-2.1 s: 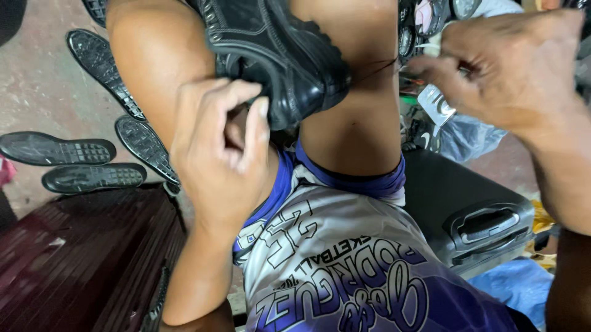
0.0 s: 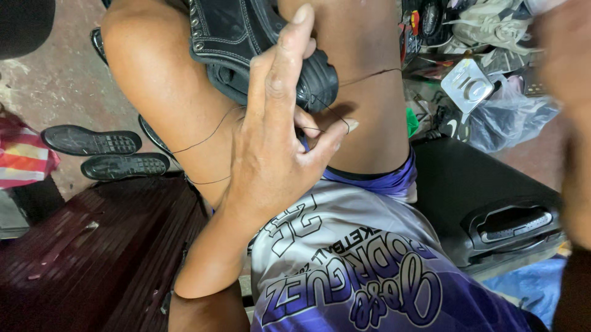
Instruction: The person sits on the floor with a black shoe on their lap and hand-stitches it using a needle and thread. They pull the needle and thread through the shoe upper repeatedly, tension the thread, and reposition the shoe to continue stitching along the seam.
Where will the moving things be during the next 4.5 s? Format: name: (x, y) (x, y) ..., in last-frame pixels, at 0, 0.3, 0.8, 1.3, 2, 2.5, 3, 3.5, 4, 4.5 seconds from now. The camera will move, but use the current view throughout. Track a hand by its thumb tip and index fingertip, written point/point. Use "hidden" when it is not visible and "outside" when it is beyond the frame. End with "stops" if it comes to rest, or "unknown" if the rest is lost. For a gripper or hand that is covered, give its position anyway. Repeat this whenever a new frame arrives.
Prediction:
black leather shoe: (251, 41) (248, 37) (257, 58) (259, 61) (260, 49) (266, 53) (265, 58) (244, 42) (222, 31) (252, 64)
yellow-handled stitching awl: hidden (339, 109) (343, 98) (347, 91) (344, 90) (388, 109) (401, 90) (336, 79) hidden hidden
black stitching thread: (337, 123) (329, 119) (258, 153) (231, 172) (188, 151) (360, 78) (357, 94) (192, 151) (178, 154) (350, 68)
left hand: (342, 123)/(291, 28) (318, 124)/(291, 58) (214, 142)/(196, 183) (102, 150)/(96, 149) (264, 113)/(259, 112) (269, 108)/(248, 119) (267, 110)/(261, 98) (275, 105)/(266, 110) (241, 93)/(240, 89) (271, 115)/(261, 109)
right hand: (523, 37)/(516, 4) (354, 97)/(350, 75) (296, 123)/(312, 70) (306, 122)/(322, 68) (303, 123)/(323, 73) (349, 145)/(355, 51) (373, 97)/(382, 102) (297, 77)/(327, 89) (286, 12)/(317, 61) (370, 107)/(355, 88)

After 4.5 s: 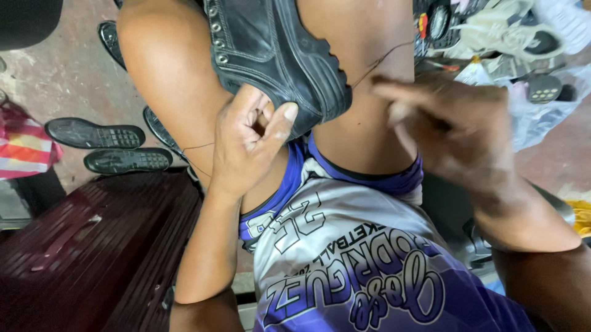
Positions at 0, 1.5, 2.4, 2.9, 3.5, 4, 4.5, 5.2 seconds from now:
black leather shoe: (277, 57) (280, 64) (284, 63) (313, 59) (331, 53) (305, 59) (273, 59) (276, 64)
yellow-handled stitching awl: hidden (343, 93) (363, 100) (400, 76) (392, 75) (384, 81) (340, 96) (343, 98)
black stitching thread: (374, 66) (374, 66) (374, 66) (209, 159) (207, 155) (224, 160) (198, 167) (198, 165)
left hand: (293, 110)/(283, 104) (306, 105)/(287, 99) (280, 120)/(263, 121) (278, 152)/(257, 123) (135, 176)/(111, 163) (169, 159)/(176, 170) (283, 103)/(277, 107) (288, 112)/(278, 113)
right hand: (397, 105)/(383, 85) (362, 110)/(348, 106) (342, 109)/(354, 94) (377, 84)/(389, 84) (392, 74)/(402, 78) (374, 85)/(387, 89) (350, 95)/(351, 99) (347, 102)/(362, 95)

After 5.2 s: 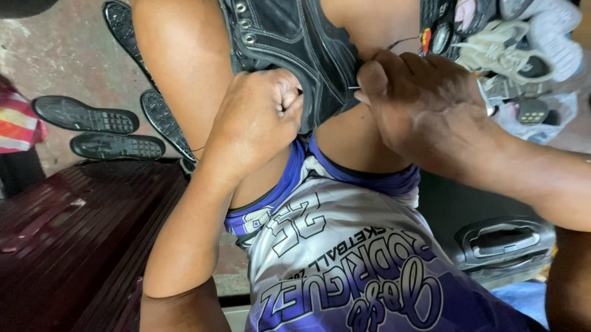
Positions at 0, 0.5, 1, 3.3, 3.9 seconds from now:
black leather shoe: (291, 51) (291, 44) (288, 29) (292, 25) (295, 52)
yellow-handled stitching awl: (362, 89) (486, 60) (456, 90) hidden (418, 100)
black stitching thread: (198, 149) (392, 73) (393, 76) (371, 115) (379, 86)
left hand: (300, 100)/(289, 101) (295, 93)/(293, 87) (401, 92)/(402, 72) (389, 125)/(356, 11) (270, 131)/(251, 130)
right hand: (366, 94)/(384, 87) (447, 68)/(496, 61) (413, 95)/(465, 92) unknown

